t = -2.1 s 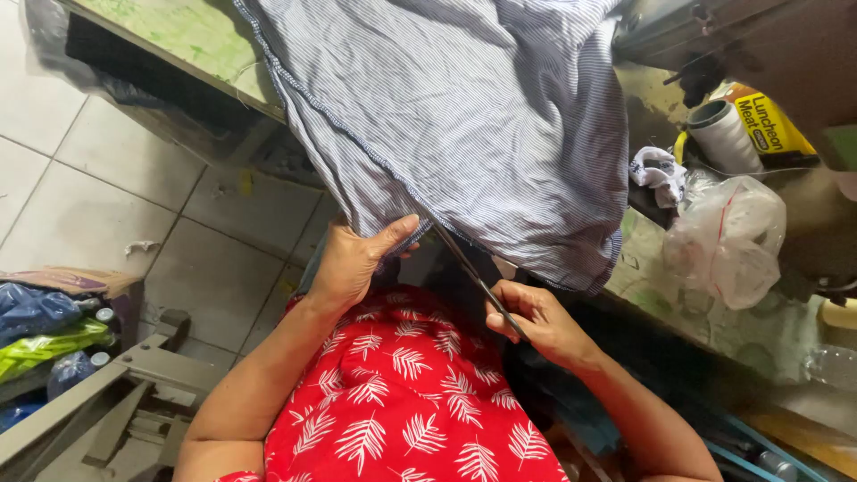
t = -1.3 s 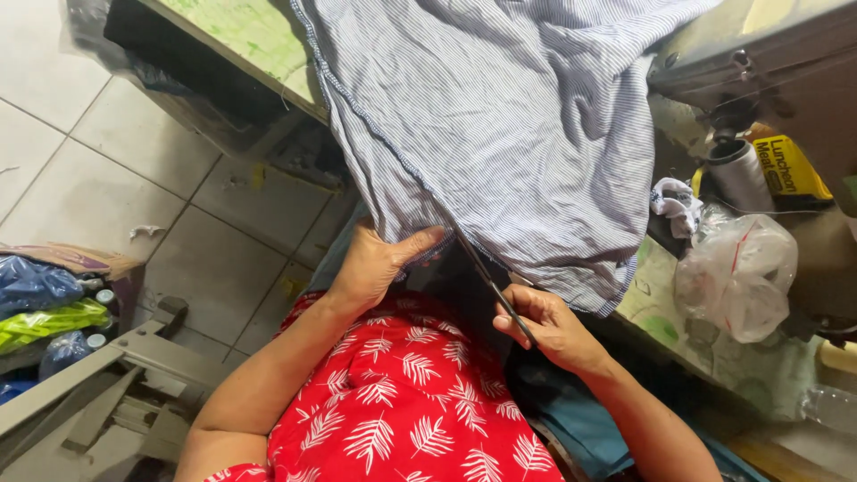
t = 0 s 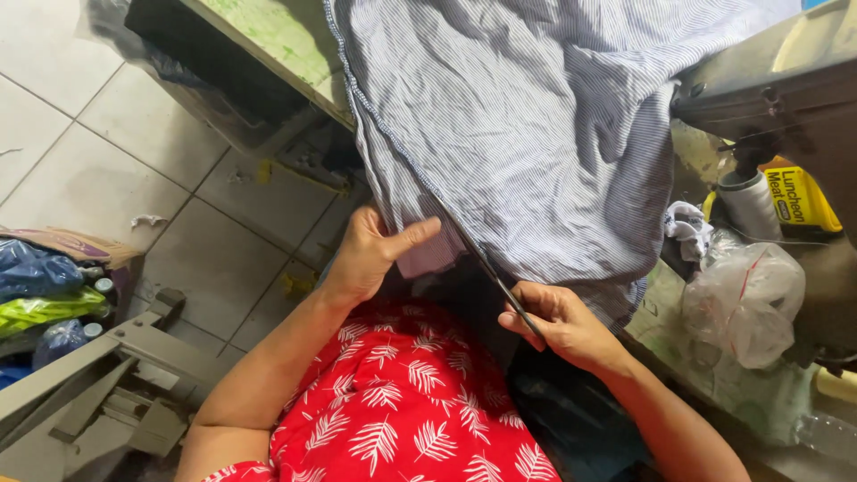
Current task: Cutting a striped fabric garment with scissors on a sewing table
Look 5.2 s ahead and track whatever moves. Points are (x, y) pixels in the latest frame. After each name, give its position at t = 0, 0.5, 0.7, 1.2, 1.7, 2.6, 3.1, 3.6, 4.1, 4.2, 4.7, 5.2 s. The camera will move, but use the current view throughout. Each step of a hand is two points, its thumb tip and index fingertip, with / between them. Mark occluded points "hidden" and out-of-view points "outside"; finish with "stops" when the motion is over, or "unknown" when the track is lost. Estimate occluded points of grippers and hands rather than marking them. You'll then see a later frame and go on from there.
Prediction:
blue striped garment: (516, 137) (516, 126) (518, 122) (523, 116) (527, 108) (529, 97) (527, 96) (527, 89) (535, 84) stops
large black scissors: (498, 278) (490, 267) (486, 268) (478, 257) (472, 253) (463, 239) (459, 237) (453, 233) (454, 235) (453, 233) (444, 223) (443, 224)
striped fabric scrap: (422, 241) (414, 247) (413, 244) (401, 231) (384, 201) (379, 182) (372, 176) (362, 170) (354, 161) stops
left hand: (445, 228)/(434, 209) (431, 217)/(420, 195) (428, 220)/(418, 197) (412, 192)/(395, 167) (373, 143)/(362, 141) (360, 156)/(351, 139) (360, 154)/(347, 131) (349, 134)/(340, 130) (338, 99)/(320, 74) (331, 99)/(312, 82) (334, 110)/(307, 81) (334, 113)/(304, 86)
right hand: (501, 323)/(512, 324) (491, 304)/(500, 308) (489, 311)/(500, 315) (480, 292)/(491, 301) (479, 298)/(489, 301) (465, 272)/(478, 283) (460, 267)/(476, 280) (454, 273)/(465, 277) (456, 276)/(469, 282) (457, 273)/(470, 280) (446, 260)/(462, 270) (446, 268)/(461, 274)

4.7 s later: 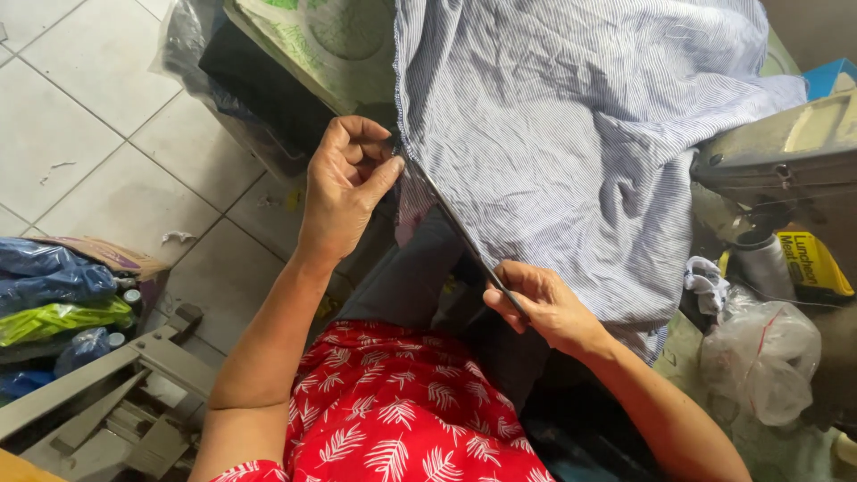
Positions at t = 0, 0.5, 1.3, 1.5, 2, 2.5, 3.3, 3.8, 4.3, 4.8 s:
blue striped garment: (565, 145) (564, 143) (562, 145) (563, 145) (565, 145) (562, 141) (538, 147) stops
large black scissors: (482, 262) (481, 263) (471, 258) (465, 247) (463, 242) (457, 245) (553, 333) (688, 358) (681, 332) (683, 346)
striped fabric scrap: (411, 201) (409, 202) (402, 200) (402, 208) (409, 213) (406, 219) (396, 271) (660, 445) outside outside
left hand: (398, 159)/(380, 134) (398, 161)/(377, 138) (401, 171)/(378, 141) (403, 176)/(378, 140) (416, 183)/(387, 144) (406, 182)/(378, 145) (402, 243)/(406, 235) (662, 403)/(674, 400) (752, 433)/(757, 421) (731, 464)/(733, 455)
right hand: (482, 296)/(495, 307) (482, 304)/(495, 310) (469, 295)/(479, 304) (462, 287)/(473, 294) (464, 277)/(471, 287) (460, 286)/(469, 295) (566, 379)/(560, 367) (696, 408)/(718, 401) (687, 395)/(709, 388) outside/(712, 467)

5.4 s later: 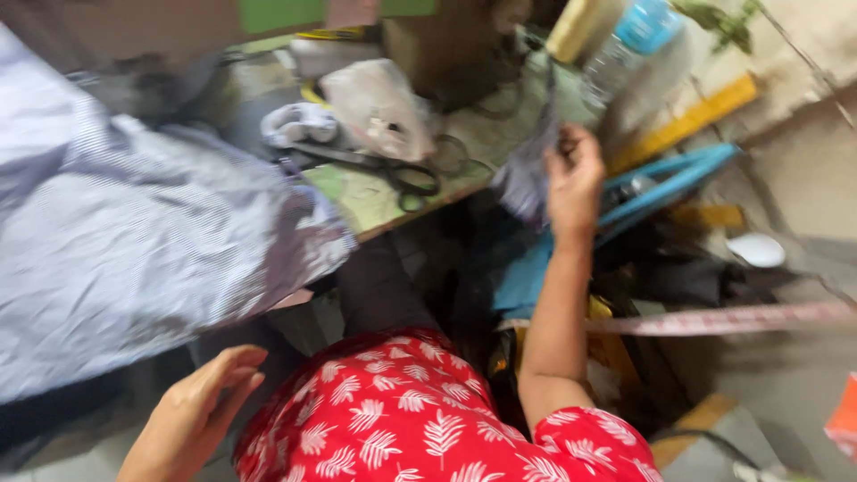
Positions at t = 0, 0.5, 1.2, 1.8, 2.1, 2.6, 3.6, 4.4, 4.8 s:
blue striped garment: (127, 241) (127, 241) outside outside outside outside (83, 291) (69, 290) (23, 306)
striped fabric scrap: (529, 174) (517, 138) stops
left hand: (258, 389)/(262, 362) outside outside outside outside outside outside (302, 384)/(228, 318) (25, 382)/outside
right hand: (550, 150)/(563, 127) (436, 174)/(429, 158) (110, 291)/(77, 253) (108, 262)/(102, 259) outside (163, 280)/(166, 273) (311, 314)/(308, 299) (283, 331)/(271, 292) (140, 268)/(81, 240)

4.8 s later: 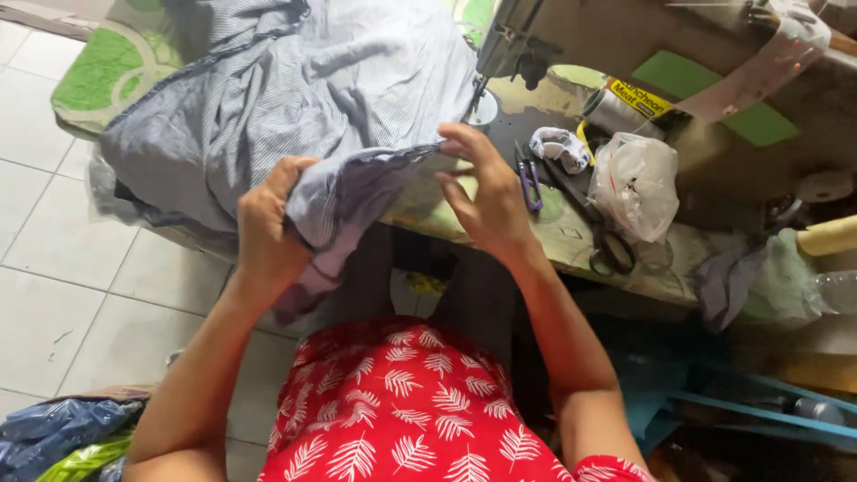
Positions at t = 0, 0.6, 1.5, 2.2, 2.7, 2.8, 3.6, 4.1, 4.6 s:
blue striped garment: (295, 134) (286, 99) (344, 46) (334, 15) (328, 26) (319, 59) (311, 55) (311, 90) (312, 106)
left hand: (336, 194)/(327, 172) (175, 165)/(152, 61) outside outside (133, 36)/(135, 12) (119, 84)/(135, 48) (209, 115)/(193, 103) (211, 196)/(211, 202) (218, 223)/(225, 224)
right hand: (437, 174)/(439, 132) (376, 184)/(373, 164) (428, 158)/(424, 139) (428, 128)/(398, 115) (431, 158)/(413, 155) (398, 198)/(386, 194) (337, 104)/(356, 95) (346, 125)/(326, 81) (349, 220)/(328, 164)

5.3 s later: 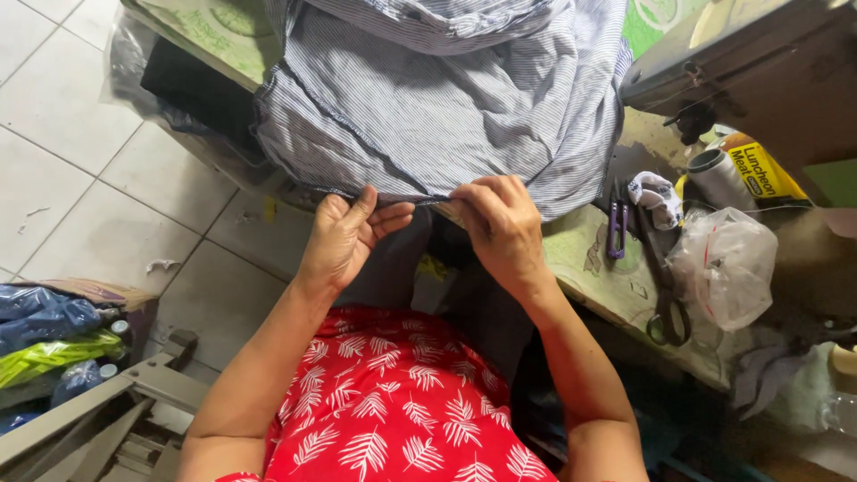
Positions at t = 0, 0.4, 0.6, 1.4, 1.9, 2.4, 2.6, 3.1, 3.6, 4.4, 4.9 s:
large black scissors: (659, 278) (659, 278) (659, 278) (659, 278) (659, 278) (658, 285) (662, 317) (550, 316) (511, 275) (492, 257) (488, 259)
left hand: (377, 188)/(381, 203) (413, 201)/(417, 207) (413, 202)/(417, 206) (429, 208)/(426, 205) (424, 214)/(422, 213) (424, 213)/(426, 215) (423, 213)/(427, 219) (424, 215)/(427, 221) (425, 214)/(425, 220) (424, 216)/(425, 220) (399, 181)/(393, 179)
right hand: (454, 198)/(454, 194) (460, 201)/(456, 196) (468, 209)/(458, 206) (465, 224)/(445, 208) (615, 251)/(616, 231) (658, 336)/(666, 323) (673, 365)/(668, 350) (558, 356)/(564, 352) (518, 302)/(531, 307) (497, 289)/(513, 292) (493, 295)/(504, 297)

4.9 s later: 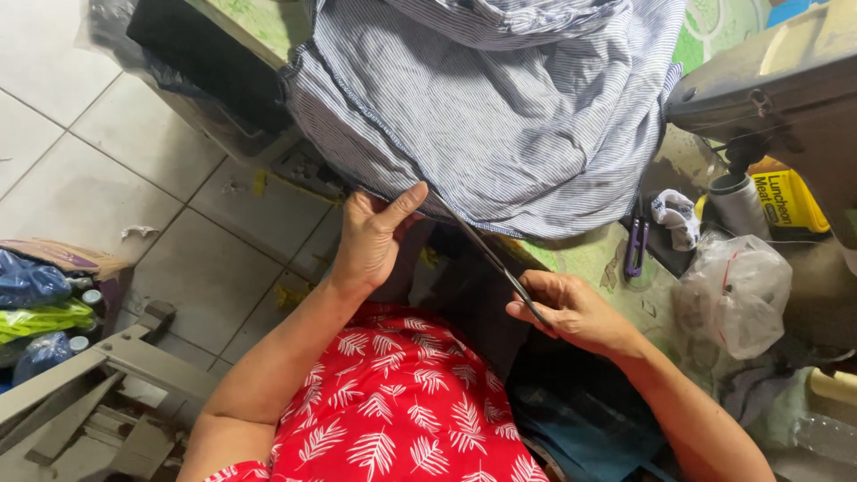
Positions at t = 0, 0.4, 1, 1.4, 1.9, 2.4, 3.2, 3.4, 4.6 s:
blue striped garment: (485, 107) (489, 106) (484, 101) (482, 96) (482, 92) stops
large black scissors: (503, 270) (501, 274) (490, 266) (486, 262) (476, 255) (467, 240) (464, 235) (462, 235) (465, 243)
left hand: (424, 185)/(417, 181) (415, 201)/(407, 200) (427, 199)/(412, 183) (428, 197)/(412, 179) (422, 210)/(407, 197) (403, 179)/(388, 173) (402, 194)/(387, 184) (403, 195)/(387, 181) (387, 165)/(371, 146)
right hand: (509, 311)/(519, 313) (509, 314)/(521, 318) (492, 303)/(504, 308) (491, 298)/(502, 302) (480, 296)/(490, 301) (470, 278)/(480, 283) (469, 272)/(481, 277) (468, 275)/(477, 279) (475, 288)/(487, 288)

